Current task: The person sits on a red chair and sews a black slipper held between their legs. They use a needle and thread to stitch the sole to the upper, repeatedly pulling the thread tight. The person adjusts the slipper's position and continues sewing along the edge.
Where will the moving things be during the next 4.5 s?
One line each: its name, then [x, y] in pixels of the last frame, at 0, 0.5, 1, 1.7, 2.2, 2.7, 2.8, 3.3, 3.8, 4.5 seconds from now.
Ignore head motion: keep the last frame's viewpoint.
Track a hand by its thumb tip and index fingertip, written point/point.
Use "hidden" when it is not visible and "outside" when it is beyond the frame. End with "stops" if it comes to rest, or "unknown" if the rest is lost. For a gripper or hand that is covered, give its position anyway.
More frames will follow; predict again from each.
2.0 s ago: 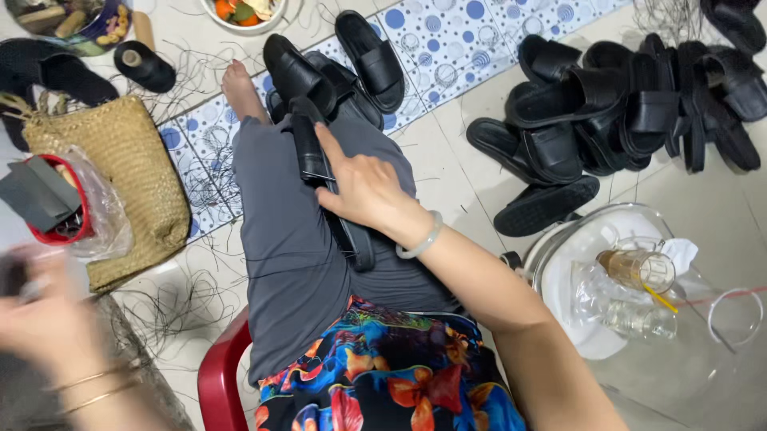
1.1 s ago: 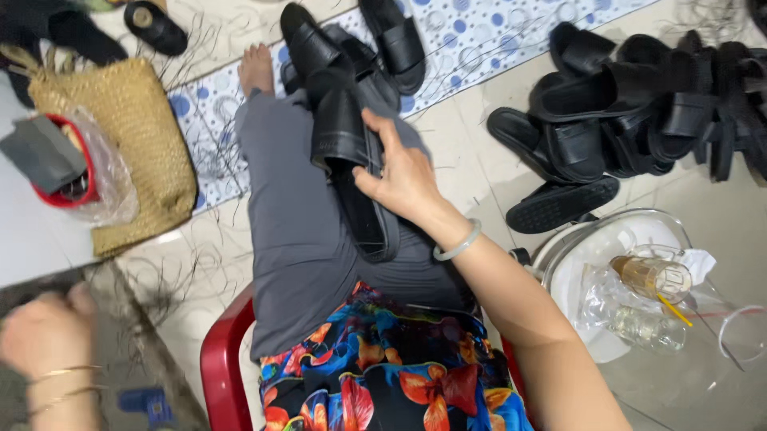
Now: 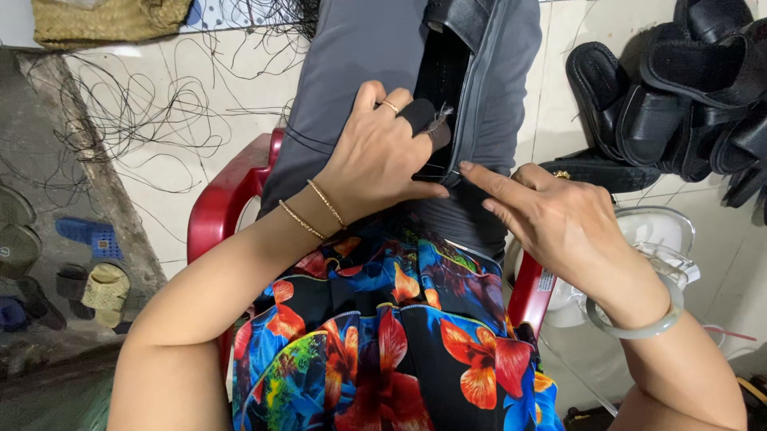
wooden-handled sewing awl: [494, 182] [508, 185] [498, 174] [474, 177] [468, 172] [535, 203] [562, 223] [504, 194] [538, 191] [538, 216]
black sewing thread: [306, 136] [307, 138] [302, 136] [290, 141] [309, 139] [312, 138] [311, 140] [421, 139] [361, 72] [368, 95]
left hand: [461, 201]/[419, 139] [446, 197]/[411, 145] [439, 198]/[426, 140] [439, 207]/[413, 158] [424, 170]/[422, 142] [442, 162]/[452, 144] [448, 167]/[474, 133] [389, 106]/[343, 46] [449, 173]/[482, 135] outside
right hand: [489, 203]/[469, 163] [504, 196]/[472, 160] [494, 182]/[471, 138] [466, 191]/[468, 145] [468, 180]/[458, 143] [556, 226]/[527, 176] [571, 245]/[553, 200] [453, 211]/[490, 172] [521, 203]/[548, 146] [531, 194]/[540, 217]

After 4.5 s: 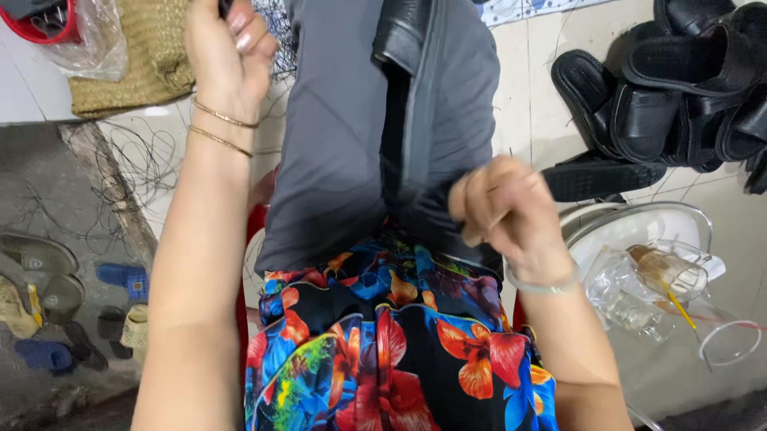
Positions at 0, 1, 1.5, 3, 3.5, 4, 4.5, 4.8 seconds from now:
black slide slipper: [409, 84] [409, 84] [422, 93] [410, 101] [409, 100] [411, 98] [410, 89] [410, 89]
wooden-handled sewing awl: [494, 223] [466, 191] [441, 180] [505, 226] [471, 192] [449, 191] [461, 202] [454, 215]
black sewing thread: [336, 134] [381, 179] [307, 149] [304, 162] [317, 131] [318, 137] [331, 128] [306, 176]
left hand: outside/[218, 15] [351, 158]/[330, 131] [423, 209]/[403, 158] [405, 174]/[420, 151] [408, 186]/[382, 183] [432, 159]/[401, 158] [383, 171]/[350, 186] [437, 189]/[445, 165]
right hand: [484, 204]/[496, 224] [465, 203]/[436, 172] [446, 197]/[444, 183] [513, 239]/[493, 214] [436, 191]/[438, 192] [455, 138]/[453, 158] [460, 154]/[442, 167] [454, 216]/[427, 192]

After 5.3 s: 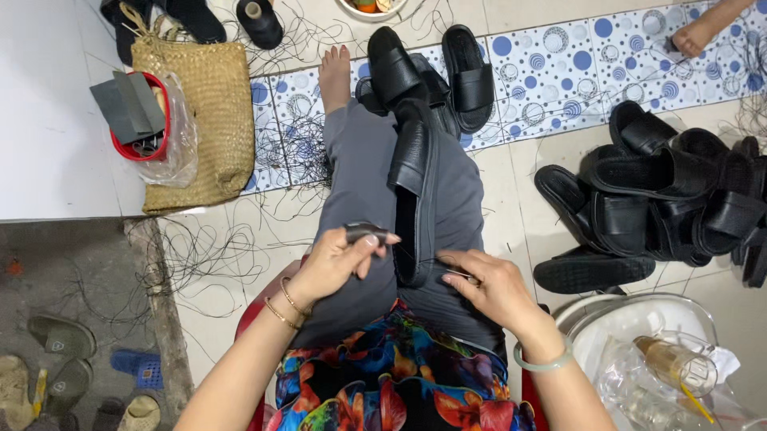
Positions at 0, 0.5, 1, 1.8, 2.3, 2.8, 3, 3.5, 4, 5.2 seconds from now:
wooden-handled sewing awl: [465, 277] [483, 295] [456, 252] [460, 265] [440, 266] [446, 266] [439, 266] [497, 279] [519, 294] [453, 268]
black sewing thread: [422, 261] [350, 227] [350, 249] [328, 244] [332, 241] [327, 235] [329, 241] [337, 243] [330, 236] [378, 220]
left hand: [375, 236]/[393, 244] [299, 175]/[326, 180] [216, 190]/[224, 196] [428, 291]/[397, 259] [421, 291]/[405, 244] [402, 251]/[411, 249] [410, 273]/[417, 244] [425, 263]/[418, 253] [411, 249]/[384, 257] [349, 202]/[319, 215]
right hand: [442, 275]/[437, 260] [487, 257]/[488, 289] [467, 272]/[451, 245] [467, 281]/[439, 255] [439, 275]/[444, 264] [447, 274]/[440, 250] [440, 275]/[431, 246] [510, 288]/[475, 258] [521, 310]/[504, 271] [432, 261]/[435, 257]

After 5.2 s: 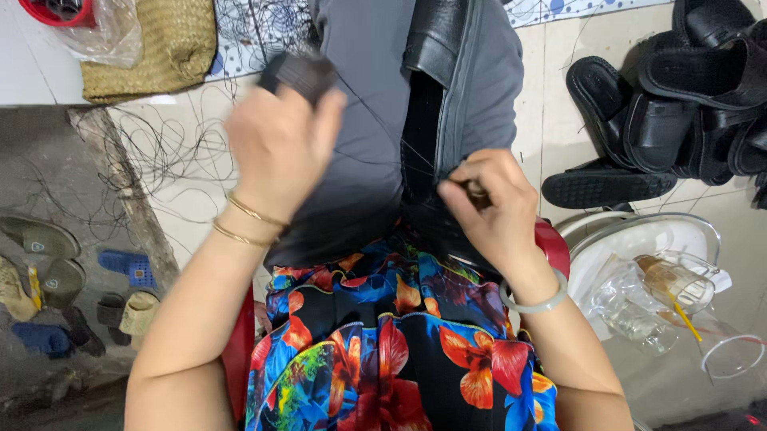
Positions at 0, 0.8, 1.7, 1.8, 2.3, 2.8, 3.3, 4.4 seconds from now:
black slide slipper: [435, 86] [435, 86] [435, 86] [435, 86] [435, 86] [435, 86] [445, 91] [448, 103]
wooden-handled sewing awl: [475, 190] [473, 200] [537, 158] [498, 172] [533, 196] [520, 122] [472, 144] [475, 198]
black sewing thread: [381, 122] [363, 111] [417, 180] [417, 166] [376, 131] [352, 151] [409, 187] [307, 176]
left hand: [341, 93]/[300, 111] [399, 179]/[370, 190] [372, 209]/[388, 211] [363, 133]/[386, 148] [298, 31]/[313, 63] [60, 30]/[68, 38] [359, 203]/[355, 216] [420, 216]/[400, 168]
right hand: [448, 179]/[454, 175] [473, 151]/[467, 175] [502, 157]/[504, 120] [471, 172]/[467, 158] [556, 148]/[544, 185] [486, 126]/[496, 77] [449, 137]/[491, 71] [468, 206]/[447, 174]

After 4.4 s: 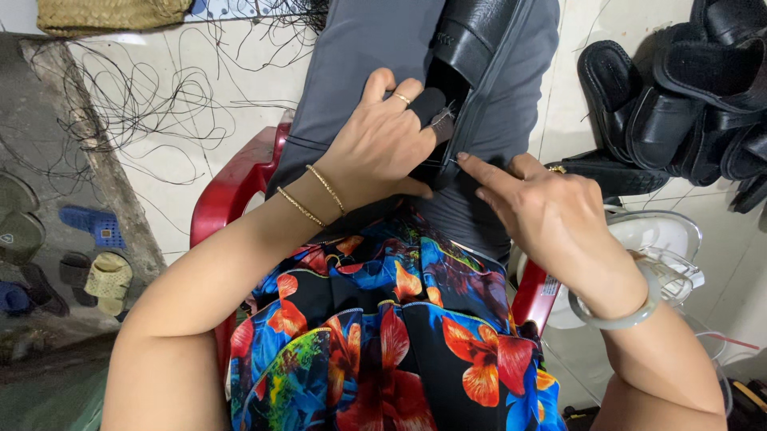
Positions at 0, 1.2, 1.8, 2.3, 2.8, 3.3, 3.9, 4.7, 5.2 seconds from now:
black slide slipper: [471, 72] [473, 64] [471, 65] [469, 61] [469, 61] [469, 61] [469, 61] [469, 52] [469, 111]
wooden-handled sewing awl: [494, 182] [469, 165] [539, 203] [512, 204] [485, 212] [680, 136] [532, 196] [498, 73] [485, 159]
black sewing thread: [306, 141] [314, 130] [319, 137] [412, 126] [368, 81] [421, 152] [397, 100] [380, 138] [327, 168]
left hand: [427, 195]/[411, 142] [426, 165]/[433, 129] [447, 161]/[405, 162] [385, 89]/[339, 104] [466, 194]/[422, 187] [356, 193]/[304, 178] outside [341, 86]/[321, 87] [156, 153]/[104, 160]
right hand: [484, 190]/[465, 153] [467, 176]/[462, 137] [542, 218]/[514, 180] [516, 186]/[507, 203] [482, 165]/[463, 154] [656, 122]/[663, 104] [550, 142]/[538, 187] [470, 72]/outside [455, 152]/[531, 73]

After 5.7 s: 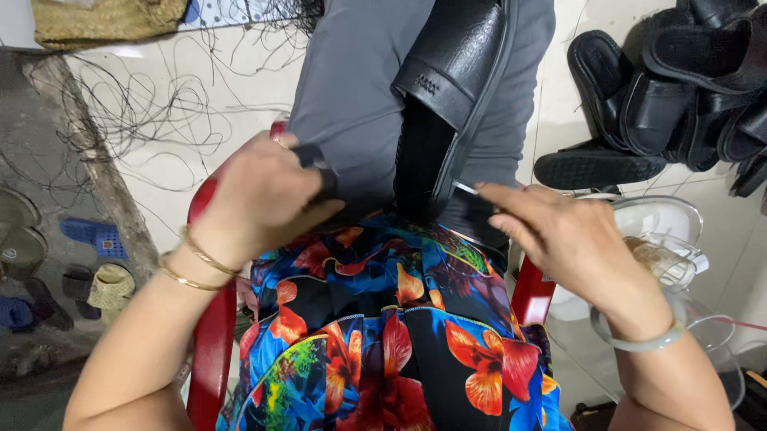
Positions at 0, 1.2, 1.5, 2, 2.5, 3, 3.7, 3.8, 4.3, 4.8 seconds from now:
black slide slipper: [449, 102] [446, 100] [447, 110] [438, 107] [441, 103] [435, 110] [440, 114] [440, 114] [448, 114] [447, 109]
wooden-handled sewing awl: [485, 198] [451, 192] [449, 199] [448, 194] [453, 198] [491, 221] [491, 216] [491, 218] [489, 224] [500, 229]
black sewing thread: [360, 201] [287, 166] [289, 175] [287, 159] [291, 159] [307, 157] [297, 156] [302, 158] [314, 156] [305, 153]
left hand: [343, 202]/[306, 194] [425, 224]/[429, 144] [432, 237]/[422, 169] [401, 198]/[377, 204] [407, 176]/[401, 180] [422, 204]/[403, 197] [426, 207]/[402, 184] [443, 206]/[415, 182] [437, 174]/[412, 179] [411, 204]/[374, 195]
right hand: [493, 223]/[482, 190] [452, 205]/[449, 193] [449, 217]/[455, 205] [447, 213]/[464, 202] [450, 211]/[454, 187] [507, 239]/[475, 195] [460, 228]/[465, 217] [457, 212]/[460, 218] [489, 184]/[479, 201] [498, 185]/[479, 191]

